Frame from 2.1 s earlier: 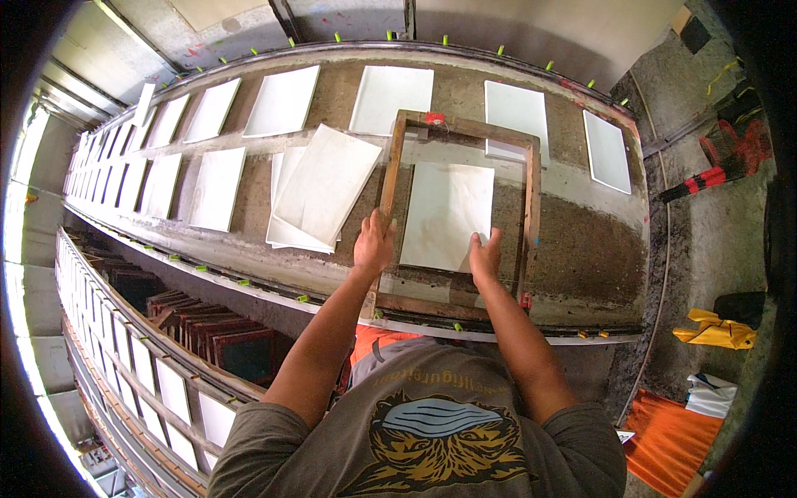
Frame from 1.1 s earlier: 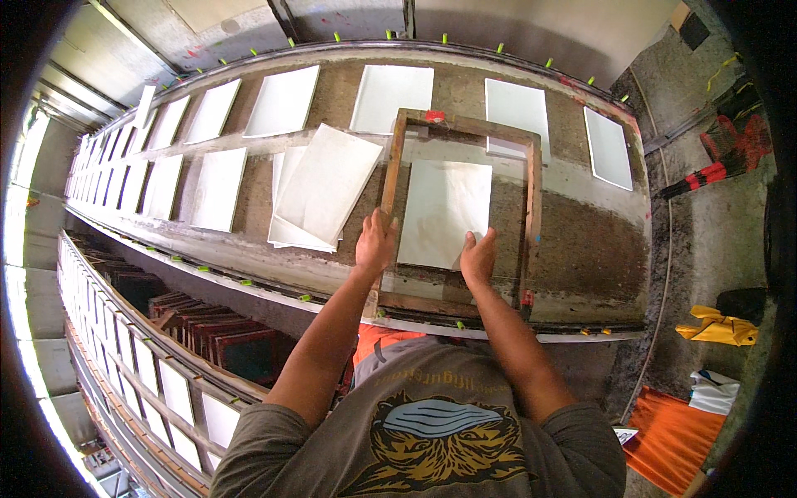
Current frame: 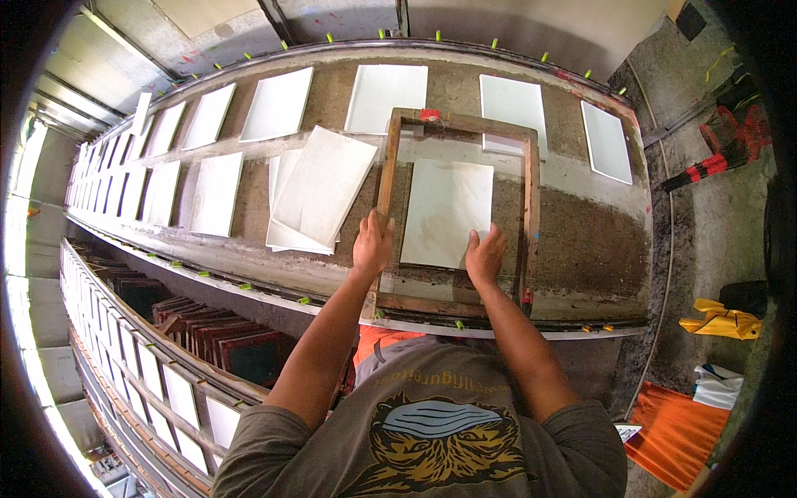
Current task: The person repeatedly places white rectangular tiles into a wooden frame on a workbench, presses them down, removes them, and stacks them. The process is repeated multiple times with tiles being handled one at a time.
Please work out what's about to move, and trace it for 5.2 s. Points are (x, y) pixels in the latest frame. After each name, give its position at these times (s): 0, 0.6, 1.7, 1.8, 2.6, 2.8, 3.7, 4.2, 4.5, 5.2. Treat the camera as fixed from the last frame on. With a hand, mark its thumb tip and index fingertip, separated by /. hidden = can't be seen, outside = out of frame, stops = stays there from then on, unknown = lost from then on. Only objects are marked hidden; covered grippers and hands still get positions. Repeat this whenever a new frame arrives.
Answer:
left hand: (391, 225)/(372, 210) (391, 225)/(372, 210) (391, 225)/(372, 211) (391, 225)/(372, 211) (452, 225)/(439, 196) (449, 225)/(436, 197) (459, 241)/(430, 202) (456, 246)/(423, 203) (455, 241)/(423, 202) (438, 246)/(422, 210)
right hand: (473, 234)/(494, 226) (473, 233)/(492, 222) (473, 232)/(492, 224) (473, 232)/(492, 224) (470, 236)/(491, 226) (468, 236)/(492, 221) (443, 222)/(450, 193) (423, 215)/(422, 189) (427, 204)/(429, 177) (503, 216)/(527, 188)

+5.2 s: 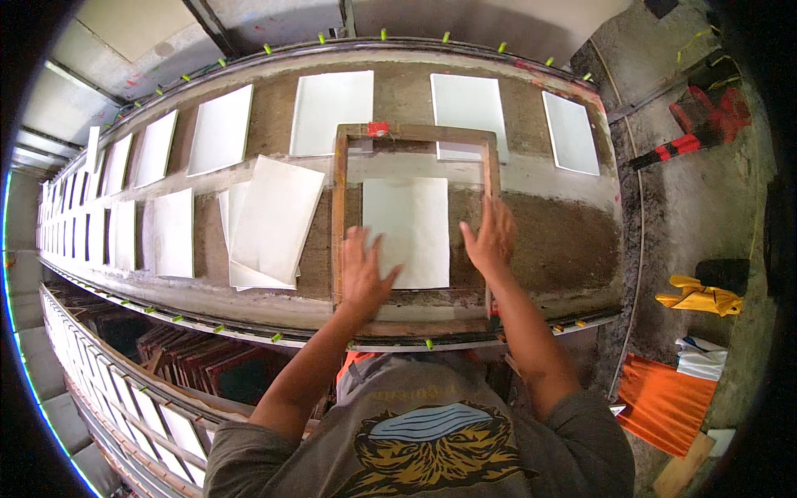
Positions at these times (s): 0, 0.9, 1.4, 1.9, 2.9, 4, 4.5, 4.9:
wooden frame: (415, 224) (440, 208) (517, 214) (520, 222) (531, 227) (541, 230) stops
left hand: (398, 268)/(378, 234) (369, 279)/(351, 280) (469, 265)/(451, 264) (475, 276)/(459, 275) (481, 281)/(463, 271) (478, 282)/(461, 269) (467, 274)/(446, 265) (350, 259)/(330, 253)
right hand: (463, 228)/(487, 197) (522, 224)/(543, 194) (572, 233)/(589, 214) (573, 238)/(587, 219) (576, 238)/(589, 222) (578, 241)/(592, 226) (546, 240)/(565, 220) (400, 263)/(406, 236)

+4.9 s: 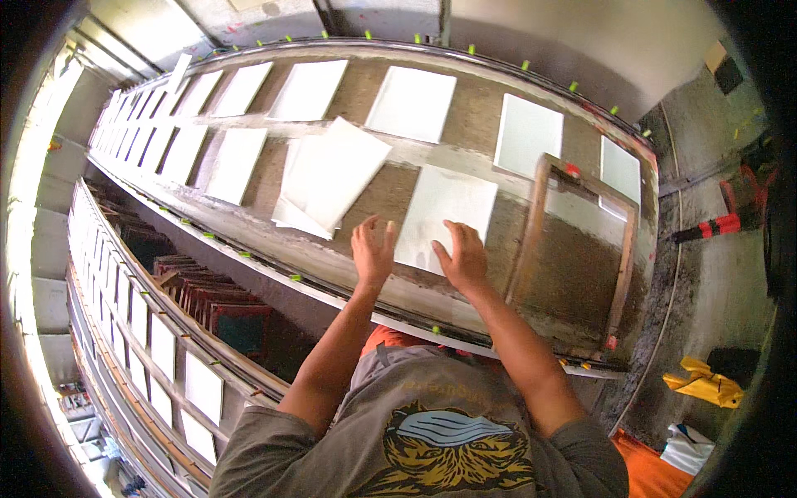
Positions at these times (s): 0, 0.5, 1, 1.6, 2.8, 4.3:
white rectangular tile: (336, 172) (335, 175) (398, 166) (381, 183) (408, 156) (578, 247)
white rectangular tile: hidden hidden hidden hidden (294, 182) (331, 188)
left hand: (391, 228)/(375, 218) (322, 217)/(307, 211) (371, 200)/(367, 191) (342, 216)/(345, 219) (282, 212)/(279, 214) (516, 263)/(511, 238)
right hand: (435, 244)/(449, 221) (361, 194)/(373, 195) (449, 182)/(452, 178) (439, 208)/(431, 208) (457, 179)/(459, 176) (592, 258)/(596, 250)

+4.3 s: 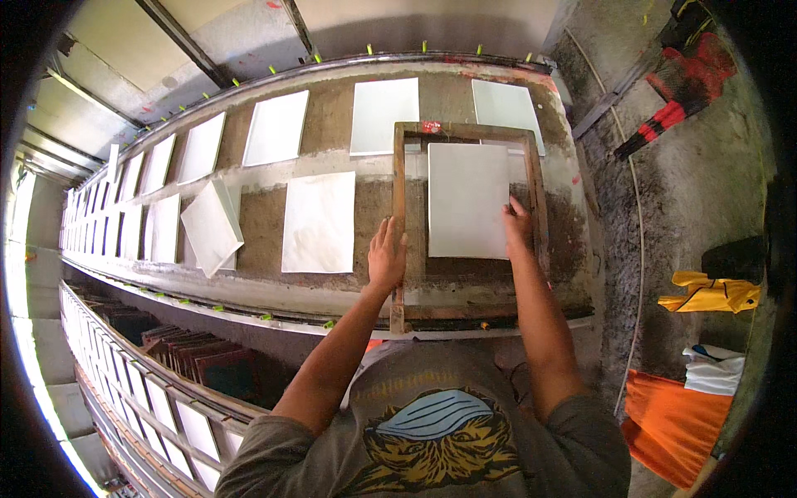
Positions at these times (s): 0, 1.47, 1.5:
white rectangular tile: (470, 200) (455, 220) (455, 220)
right hand: (502, 206)/(508, 196) (487, 225)/(494, 216) (487, 225)/(494, 216)

